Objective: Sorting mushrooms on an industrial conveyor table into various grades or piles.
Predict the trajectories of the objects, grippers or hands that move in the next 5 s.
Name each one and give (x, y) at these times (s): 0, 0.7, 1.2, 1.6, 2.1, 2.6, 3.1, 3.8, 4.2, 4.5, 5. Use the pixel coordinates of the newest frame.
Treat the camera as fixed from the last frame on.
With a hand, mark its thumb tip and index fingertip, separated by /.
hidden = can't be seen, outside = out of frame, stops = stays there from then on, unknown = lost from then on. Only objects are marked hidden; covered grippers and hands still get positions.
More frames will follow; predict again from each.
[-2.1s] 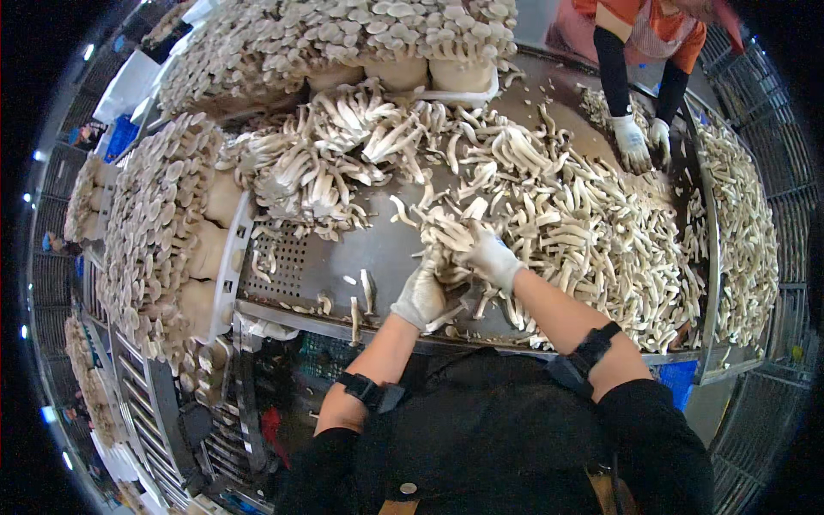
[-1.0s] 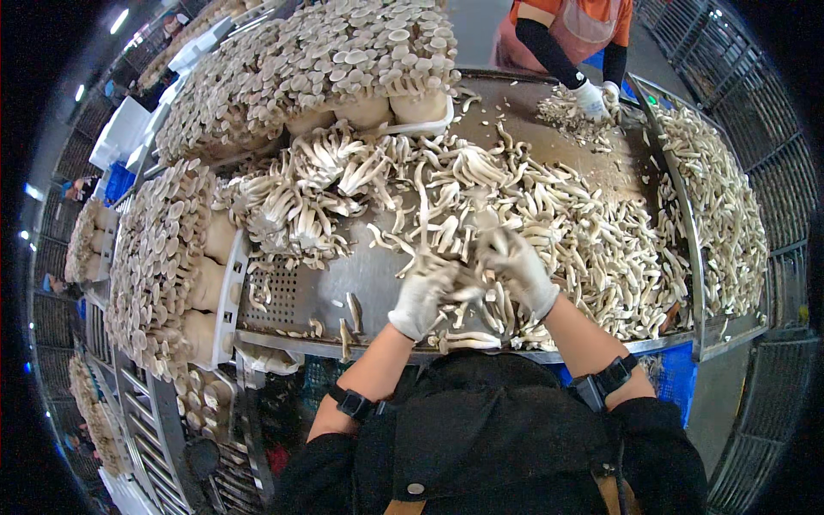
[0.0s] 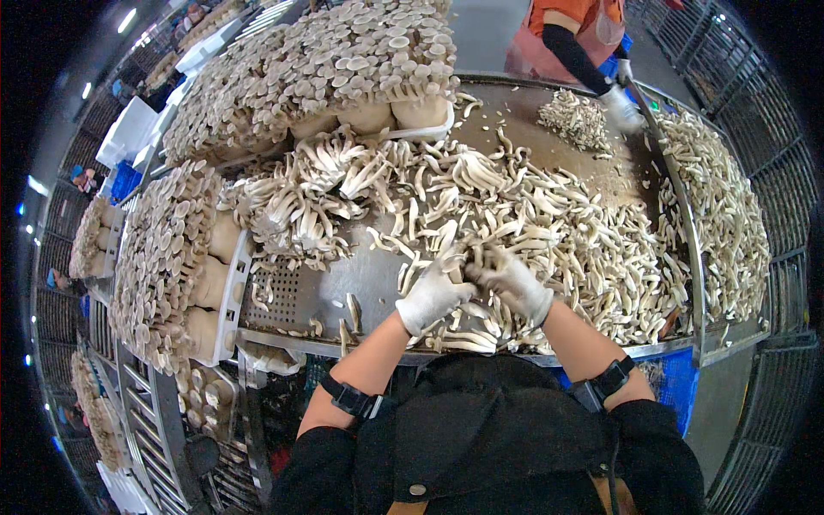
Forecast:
cluster of pale long-stemmed mushrooms: (470, 267) (477, 249) (470, 242) hidden hidden hidden hidden hidden hidden hidden hidden
left hand: (463, 287)/(460, 234) (466, 266)/(464, 230) (466, 252)/(467, 219) (451, 182)/(453, 165) (308, 129)/(325, 120) (122, 127)/(146, 76) (85, 146)/(106, 82) unknown
right hand: (481, 266)/(480, 245) (490, 258)/(490, 227) (492, 253)/(497, 209) (472, 220)/(477, 180) (480, 241)/(479, 212) (410, 408)/(380, 382) (397, 410)/(377, 387) (381, 456)/(364, 386) (351, 416)/(361, 337) (363, 406)/(369, 338) (383, 411)/(402, 361)

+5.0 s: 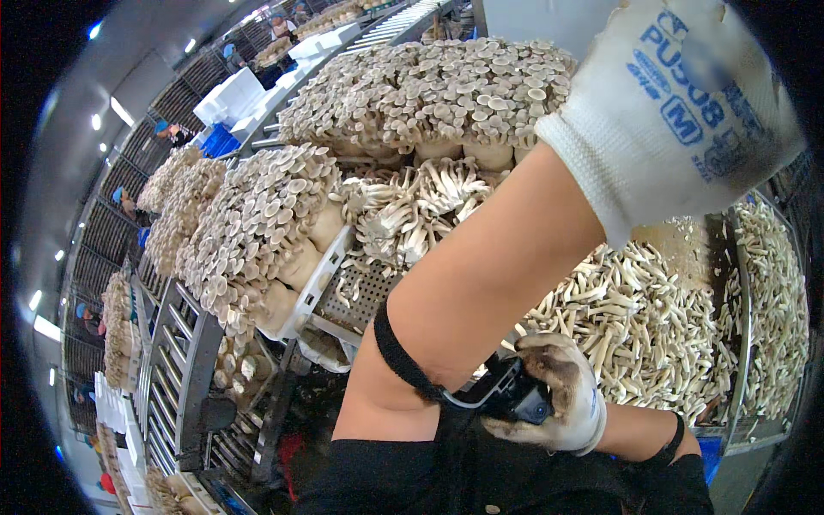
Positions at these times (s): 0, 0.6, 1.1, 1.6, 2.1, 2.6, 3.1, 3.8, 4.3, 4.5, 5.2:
left hand: (390, 185)/(403, 154) (528, 214)/(548, 175) (639, 245)/(663, 211) (692, 241)/(717, 214) (720, 247)/(750, 224) (639, 295)/(645, 266) (652, 413)/(687, 347) (663, 383)/(668, 356) (659, 368)/(662, 346) (665, 366)/(668, 344) (654, 339)/(660, 330)
right hand: (487, 421)/(518, 380) (502, 455)/(508, 384) (514, 455)/(517, 390) (510, 453)/(510, 392) (508, 452)/(505, 391) (630, 185)/(625, 185) (637, 210)/(638, 212) (607, 297)/(613, 290) (583, 308)/(584, 295) (580, 306)/(579, 293) (572, 271)/(581, 265)

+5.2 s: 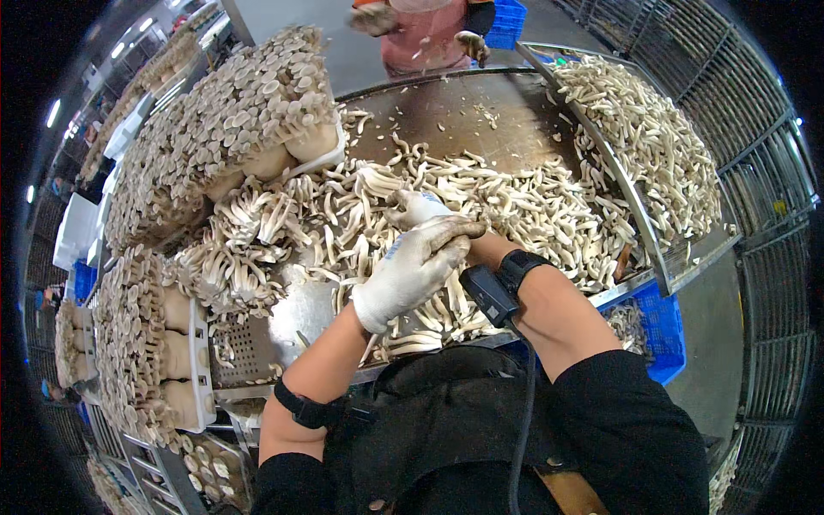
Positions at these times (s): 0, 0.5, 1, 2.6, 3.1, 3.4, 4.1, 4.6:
left hand: (468, 247)/(477, 232) (457, 253)/(463, 239) (515, 324)/(463, 233) (477, 309)/(442, 236) (524, 291)/(499, 228) (519, 292)/(501, 236) (499, 313)/(518, 303) (466, 298)/(476, 275)
right hand: (386, 221)/(397, 209) (382, 207)/(383, 203) (403, 132)/(402, 134) (439, 83)/(428, 82) (384, 233)/(386, 225) (403, 238)/(405, 233) (372, 82)/(345, 86) (288, 200)/(279, 193)

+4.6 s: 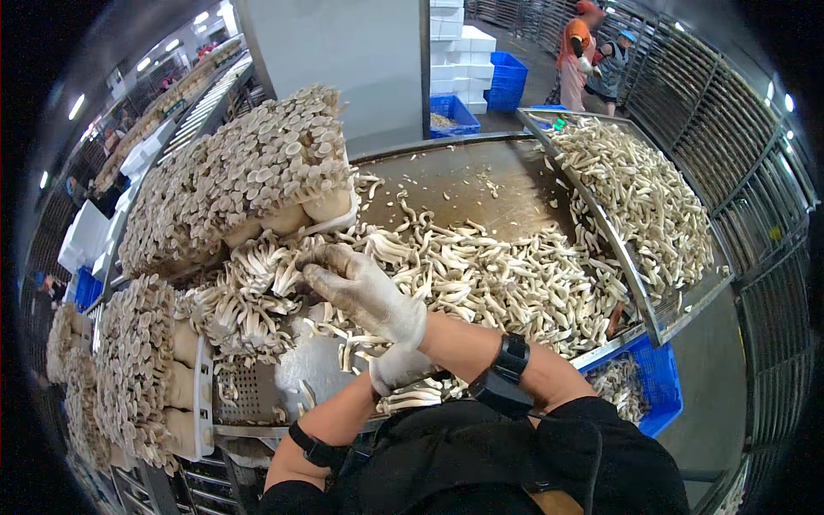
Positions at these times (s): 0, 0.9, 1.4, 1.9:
left hand: (460, 360)/(470, 339) (369, 224)/(373, 217) (368, 249)/(354, 238) (387, 283)/(378, 279)
right hand: (308, 272)/(299, 263) (367, 366)/(361, 344) (324, 417)/(324, 378) (337, 387)/(349, 362)

